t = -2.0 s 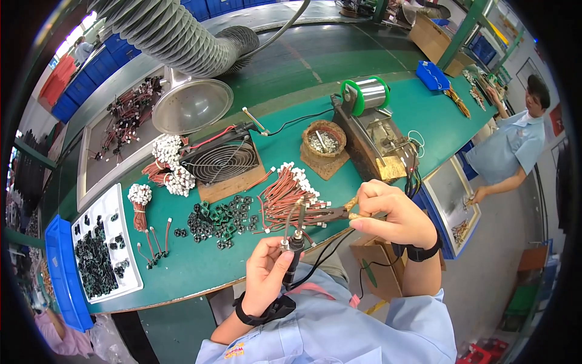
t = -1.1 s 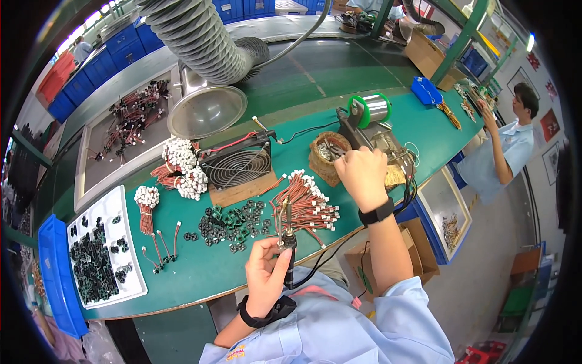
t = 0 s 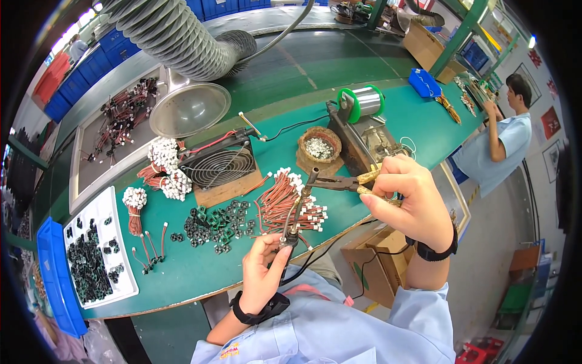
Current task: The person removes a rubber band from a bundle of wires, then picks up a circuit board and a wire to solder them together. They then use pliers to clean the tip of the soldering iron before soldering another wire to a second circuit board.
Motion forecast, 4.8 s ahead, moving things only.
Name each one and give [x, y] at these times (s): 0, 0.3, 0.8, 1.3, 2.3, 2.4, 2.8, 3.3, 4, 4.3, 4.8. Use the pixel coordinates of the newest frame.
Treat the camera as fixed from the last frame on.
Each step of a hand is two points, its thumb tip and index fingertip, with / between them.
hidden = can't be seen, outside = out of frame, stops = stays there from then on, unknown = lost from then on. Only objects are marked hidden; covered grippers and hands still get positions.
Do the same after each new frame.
yellow-handled pliers: [351, 184] [350, 185] [329, 220] [331, 216] [336, 220] stops
metal soldering tip sleeve: [311, 180] [310, 184] [299, 216] [301, 212] [291, 204] [295, 206] [304, 212] [306, 211] stops
left hand: [287, 250]/[283, 238] [286, 251]/[285, 239] [284, 249]/[287, 241] [283, 244]/[291, 237] [278, 243]/[282, 231] [277, 243]/[290, 235] [287, 246]/[291, 240] [283, 244]/[291, 237] [288, 241]/[283, 233] [285, 240]/[291, 234] [293, 239]/[287, 233]
right hand: [371, 199]/[386, 200] [370, 200]/[386, 199] [347, 237]/[362, 228] [346, 235]/[358, 229] [349, 240]/[360, 236] [347, 239]/[357, 236] [345, 245]/[357, 240] [350, 242]/[357, 241] stops

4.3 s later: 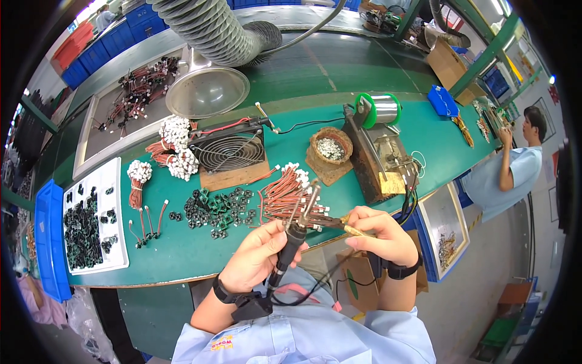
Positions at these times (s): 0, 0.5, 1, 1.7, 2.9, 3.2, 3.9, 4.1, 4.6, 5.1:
black soldering iron: [296, 234] [295, 232] [298, 234] [301, 245] [300, 237] [302, 244] [297, 238] [296, 234] [297, 244] [297, 246]
yellow-handled pliers: [336, 223] [334, 224] [333, 228] [337, 233] [343, 230] [338, 236] [333, 234] [333, 229] [364, 217] [359, 219]
metal soldering tip sleeve: [309, 203] [309, 203] [312, 207] [314, 216] [314, 209] [316, 214] [314, 211] [310, 207] [313, 218] [312, 222]
left hand: [283, 234]/[290, 229] [292, 234]/[286, 227] [296, 243]/[291, 236] [291, 246]/[298, 235] [291, 240]/[289, 225] [294, 251]/[301, 234] [297, 249]/[292, 224] [293, 242]/[281, 215] [293, 256]/[291, 235] [294, 257]/[290, 238]
right hand: [348, 245]/[356, 243] [345, 244]/[355, 242] [344, 251]/[355, 247] [348, 251]/[361, 247] [350, 249]/[363, 246] [348, 256]/[360, 251] [345, 255]/[355, 250] [344, 251]/[356, 247] [373, 237]/[383, 239] [370, 237]/[379, 240]

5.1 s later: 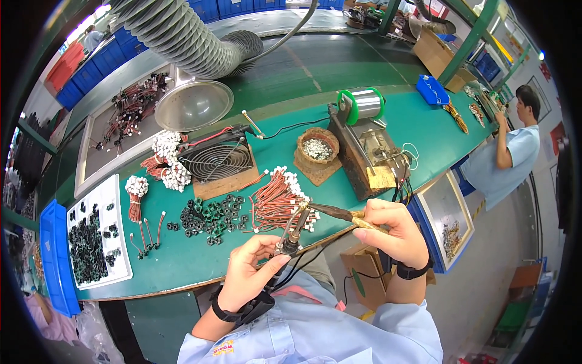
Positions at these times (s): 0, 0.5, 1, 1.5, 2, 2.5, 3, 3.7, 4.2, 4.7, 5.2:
yellow-handled pliers: [346, 216] [350, 219] [347, 202] [335, 219] [338, 211] [338, 215] [340, 211] [319, 226] [320, 230] [322, 234] [345, 215]
metal soldering tip sleeve: [301, 222] [305, 231] [295, 218] [291, 220] [294, 218] [292, 221] [294, 219] [292, 213] [299, 219] [296, 225] [294, 221]
left hand: [286, 258]/[281, 239] [274, 259]/[284, 254] [282, 254]/[273, 239] [285, 255]/[270, 240] [288, 253]/[273, 241] [287, 251]/[274, 242] [289, 252]/[276, 240] [284, 252]/[281, 237] [287, 256]/[277, 240] [297, 266]/[303, 250] [295, 262]/[294, 254]
right hand: [359, 234]/[369, 235] [358, 238]/[373, 234] [356, 227]/[365, 224] [348, 239]/[359, 236] [354, 234]/[364, 232] [352, 236]/[367, 235] [354, 233]/[368, 231] [338, 245]/[348, 246] [338, 249]/[349, 242] [338, 251]/[347, 245] [355, 235]/[365, 232]

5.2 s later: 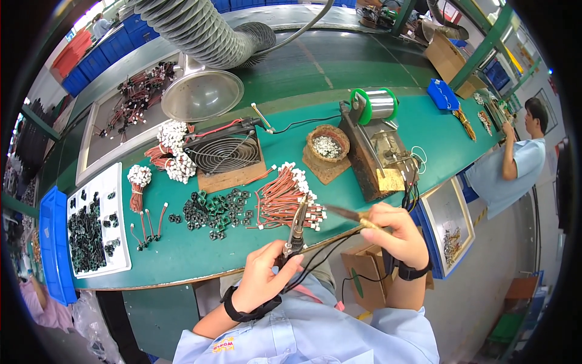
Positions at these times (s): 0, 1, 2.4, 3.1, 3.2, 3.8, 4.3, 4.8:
black soldering iron: [293, 248] [294, 246] [299, 252] [272, 225] [266, 223] [288, 233] [351, 214] [349, 216]
yellow-handled pliers: [355, 217] [350, 221] [330, 239] [352, 202] [347, 204] [339, 195] stops
metal soldering tip sleeve: [300, 219] [302, 223] [310, 225] [262, 194] [252, 193] [266, 205] [342, 182] [342, 186]
left hand: [299, 261]/[298, 253] [296, 255]/[291, 251] [300, 263]/[308, 252] [281, 249]/[286, 228] [274, 249]/[280, 224] [291, 255]/[295, 225] [208, 269]/[211, 262] [206, 265]/[206, 258]
right hand: [362, 237]/[372, 235] [361, 241]/[381, 243] [342, 255]/[357, 250] [353, 231]/[361, 234] [351, 222]/[358, 225] [292, 281]/[300, 252] [337, 231]/[357, 218] [334, 233]/[351, 224]

